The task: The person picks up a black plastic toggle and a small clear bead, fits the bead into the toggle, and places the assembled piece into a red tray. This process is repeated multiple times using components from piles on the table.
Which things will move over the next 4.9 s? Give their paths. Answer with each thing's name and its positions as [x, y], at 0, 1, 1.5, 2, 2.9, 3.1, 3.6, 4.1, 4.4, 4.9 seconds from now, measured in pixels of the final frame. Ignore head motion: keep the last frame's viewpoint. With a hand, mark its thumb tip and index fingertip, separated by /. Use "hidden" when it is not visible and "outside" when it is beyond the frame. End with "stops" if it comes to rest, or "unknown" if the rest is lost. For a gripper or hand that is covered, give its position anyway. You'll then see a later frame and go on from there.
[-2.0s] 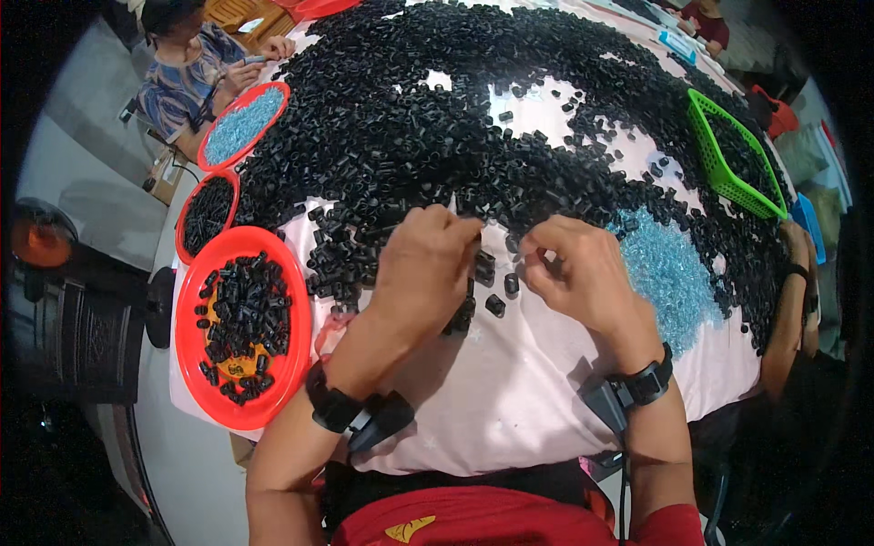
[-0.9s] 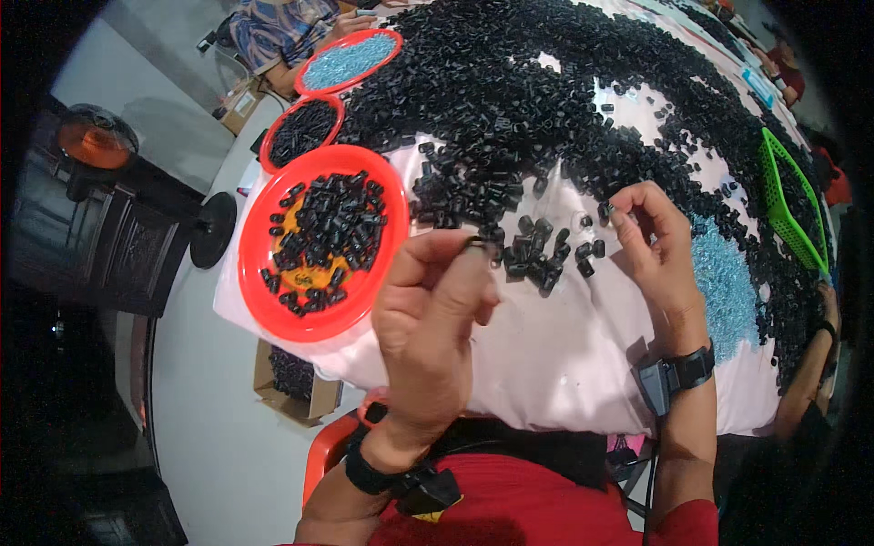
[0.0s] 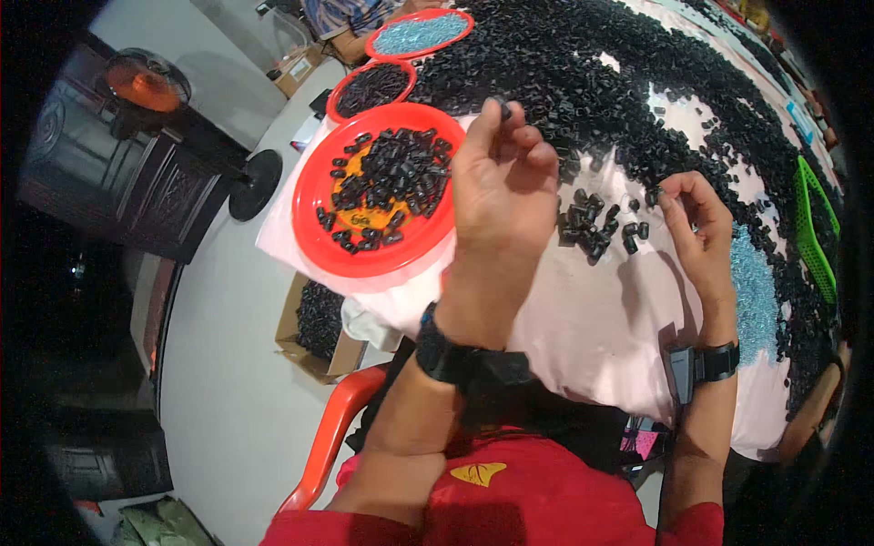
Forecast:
black plastic toggle: [504, 109] [625, 104] [650, 194] [641, 198] [644, 194] [651, 181] [645, 175] [651, 210] [643, 218] [616, 173]
left hand: [483, 101]/[496, 107] [608, 91]/[618, 100] [647, 195]/[654, 193] [635, 197]/[637, 192] [634, 198]/[638, 193] [646, 181]/[650, 179] [634, 165]/[636, 161] [647, 216]/[647, 201] [630, 210]/[641, 204] [604, 169]/[619, 164]
right hand: [663, 198]/[664, 194] [652, 229]/[642, 209] [670, 191]/[667, 181] [657, 207]/[649, 183] [659, 217]/[651, 183] [582, 279]/[564, 223] [506, 343]/[476, 274] [505, 338]/[509, 281] [499, 345]/[472, 267] [655, 202]/[655, 192]

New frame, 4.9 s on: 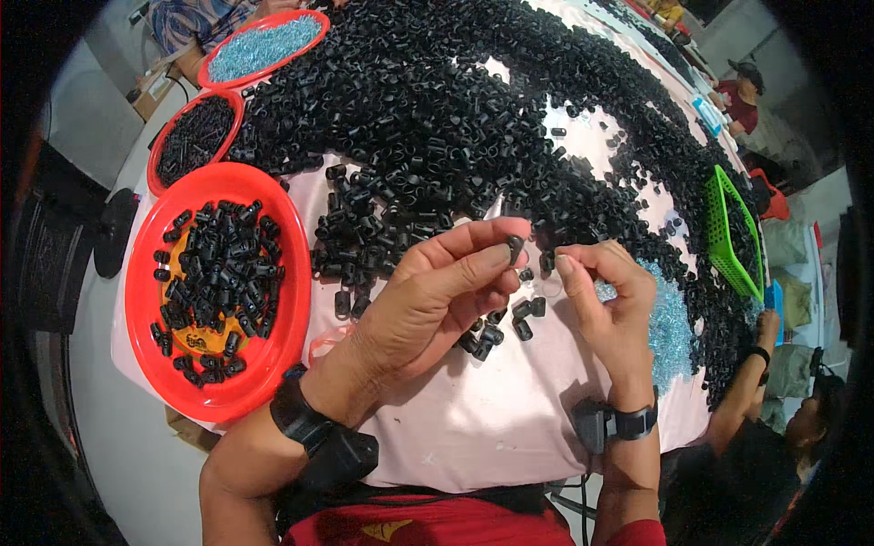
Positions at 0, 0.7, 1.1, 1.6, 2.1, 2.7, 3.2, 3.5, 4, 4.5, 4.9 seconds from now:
black plastic toggle: [513, 248] [523, 282] [526, 286] [530, 294] [527, 300] [522, 308] [512, 308] [511, 290] [522, 303] [531, 297] [532, 297]
small clear bead: hidden [542, 272] [540, 278] [540, 290] [540, 296] hidden hidden hidden hidden hidden hidden
left hand: [497, 250]/[516, 229] [514, 289]/[527, 269] [522, 295]/[528, 277] [524, 302]/[531, 280] [518, 310]/[527, 294] [508, 317]/[514, 305] [501, 315]/[505, 309] [507, 293]/[507, 286] [514, 288]/[515, 285] [523, 283]/[534, 302] [525, 286]/[535, 319]
right hand: [562, 272]/[562, 257] [547, 282]/[554, 270] [544, 291]/[544, 273] [547, 299]/[544, 281] [543, 306]/[542, 289] [539, 313]/[538, 300] [532, 321]/[529, 304] [528, 309]/[527, 282] [511, 321]/[527, 269] [521, 310]/[532, 263] [518, 313]/[525, 268]

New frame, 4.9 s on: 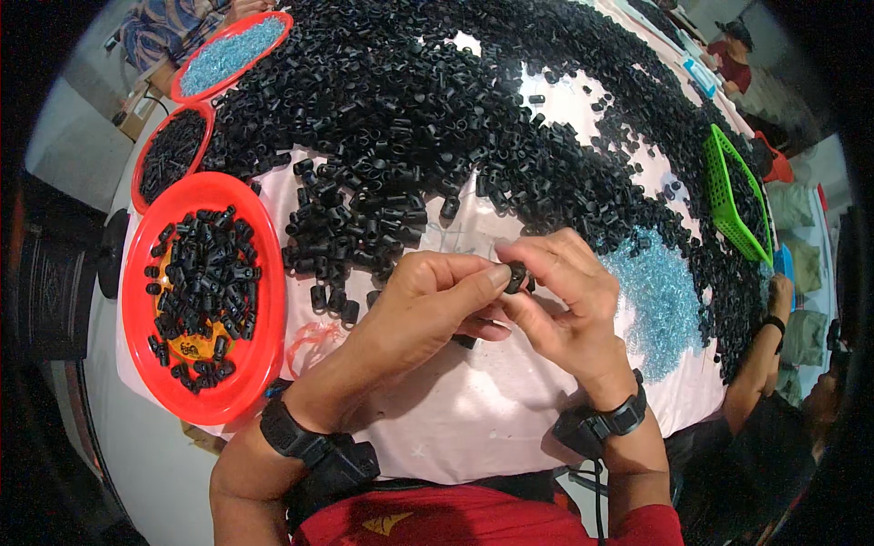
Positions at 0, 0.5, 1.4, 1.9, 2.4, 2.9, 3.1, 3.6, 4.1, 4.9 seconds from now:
black plastic toggle: [515, 276] [518, 280] [524, 272] [513, 272] [185, 240] hidden hidden hidden hidden hidden
left hand: [505, 265]/[520, 299] [509, 278]/[524, 290] [516, 278]/[534, 290] [515, 276]/[528, 295] [198, 277]/[193, 209] [131, 271]/[142, 238] [139, 272]/[147, 247] [209, 288]/[236, 276] [460, 310]/[460, 262] [427, 145]/[430, 110]
right hand: [504, 294]/[504, 246] [505, 297]/[503, 249] [503, 297]/[507, 242] [493, 299]/[499, 245] [582, 293]/[573, 283] [608, 280]/[595, 278] [608, 272]/[601, 268] [618, 278]/[619, 268] [590, 290]/[590, 269] [377, 506]/[375, 417]

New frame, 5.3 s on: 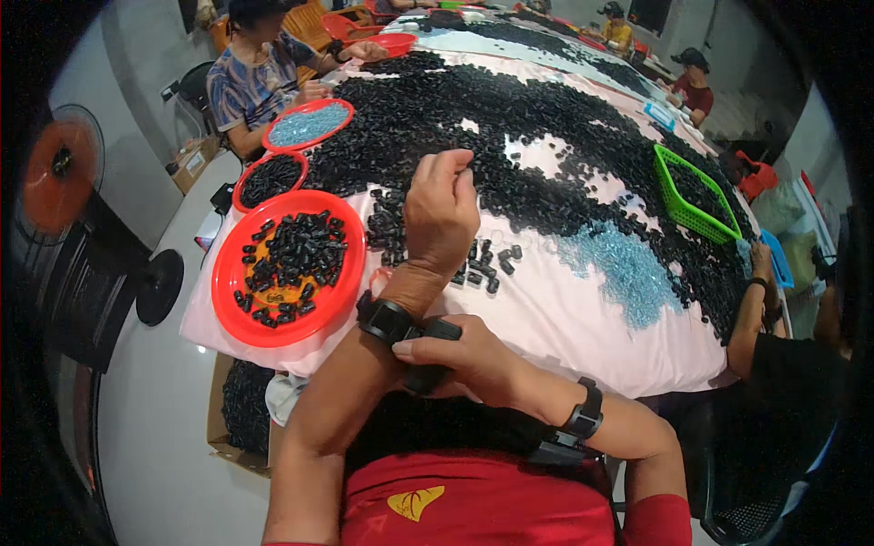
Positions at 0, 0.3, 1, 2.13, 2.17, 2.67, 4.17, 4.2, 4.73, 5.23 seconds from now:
left hand: [462, 168]/[462, 156] [474, 190]/[482, 176] [450, 193]/[451, 189] [456, 207]/[458, 198] [456, 210]/[458, 203] [442, 239]/[452, 243] [491, 272]/[500, 253] [493, 275]/[504, 254] [515, 301]/[534, 275] [508, 261]/[516, 243]
right hand: [398, 346]/[400, 349] [395, 343]/[390, 349] [434, 371]/[439, 331] [418, 378]/[420, 355] [418, 381]/[419, 357] [533, 217]/[545, 211] [556, 249]/[557, 252] [556, 249]/[557, 252] [550, 256]/[544, 246] [549, 250]/[548, 240]

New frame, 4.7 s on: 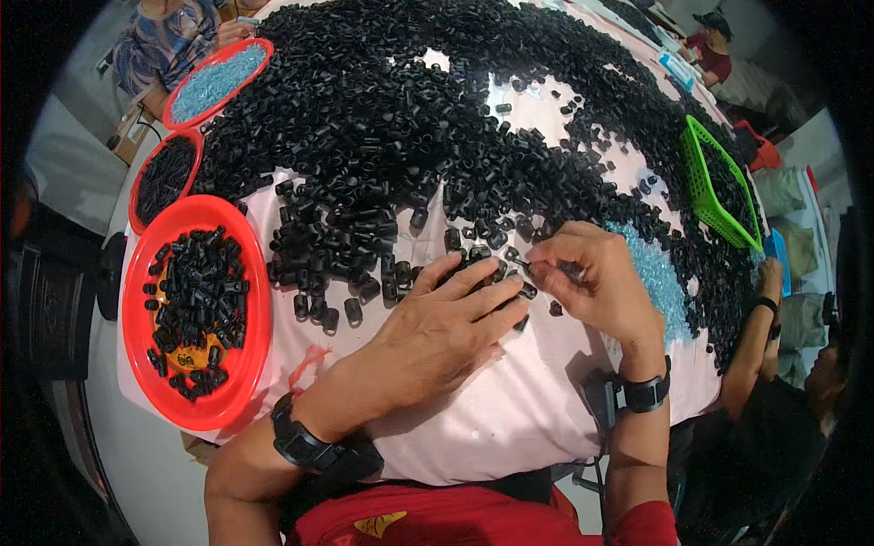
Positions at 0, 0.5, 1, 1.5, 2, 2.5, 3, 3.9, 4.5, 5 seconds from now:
small clear bead: hidden hidden hidden hidden hidden hidden hidden [519, 271] [525, 249] [525, 245]
left hand: [487, 342]/[517, 312] [481, 301]/[496, 273] [465, 291]/[455, 283] [146, 172]/[160, 169] [303, 316]/[325, 284] outside unknown
right hand: [542, 278]/[535, 261] [543, 275]/[543, 261] [509, 299]/[514, 285] [522, 275]/[524, 270] [534, 268]/[536, 265] [542, 263]/[550, 263] [556, 269]/[563, 270] [533, 278]/[539, 274] [537, 260]/[537, 250] [539, 259]/[534, 246]

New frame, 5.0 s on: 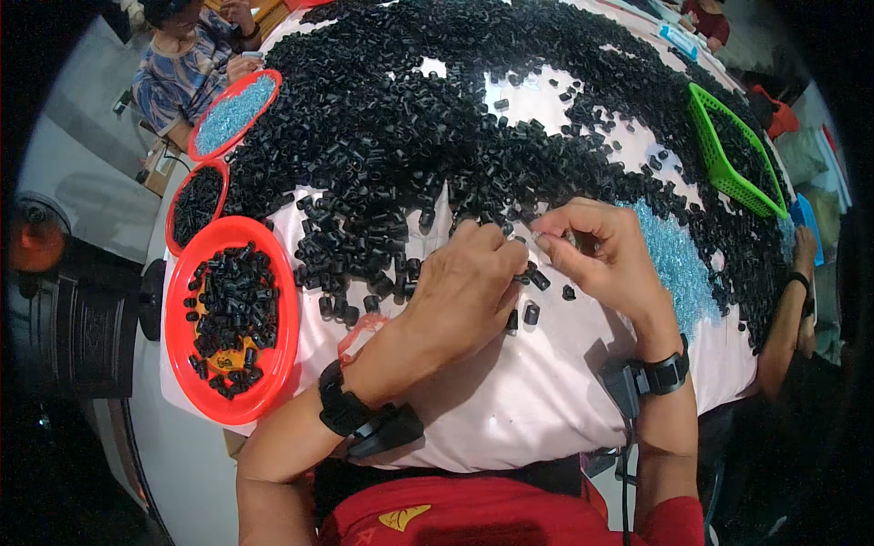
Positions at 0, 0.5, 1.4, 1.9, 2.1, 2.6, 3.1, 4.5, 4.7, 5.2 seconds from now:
black plastic toggle: hidden [479, 261] [474, 256] [445, 234] [460, 245] [475, 253] [476, 257] stops
small clear bead: [534, 232] [505, 248] [476, 238] [501, 254] [497, 251] [484, 244] hidden hidden hidden hidden
left hand: [512, 282]/[510, 265] [466, 260]/[486, 243] [452, 257]/[476, 247] [426, 237]/[443, 227] [441, 248]/[459, 233] [463, 258]/[475, 244] [469, 265]/[477, 248] [463, 261]/[475, 255] [465, 263]/[482, 261] [467, 262]/[492, 257]
right hand: [549, 244]/[543, 232] [528, 256]/[513, 244] [504, 255]/[478, 233] [525, 258]/[510, 247] [510, 282]/[502, 268] [492, 247]/[477, 232] [497, 253]/[483, 242] [486, 277]/[465, 237] [483, 285]/[462, 241] [476, 292]/[457, 237]

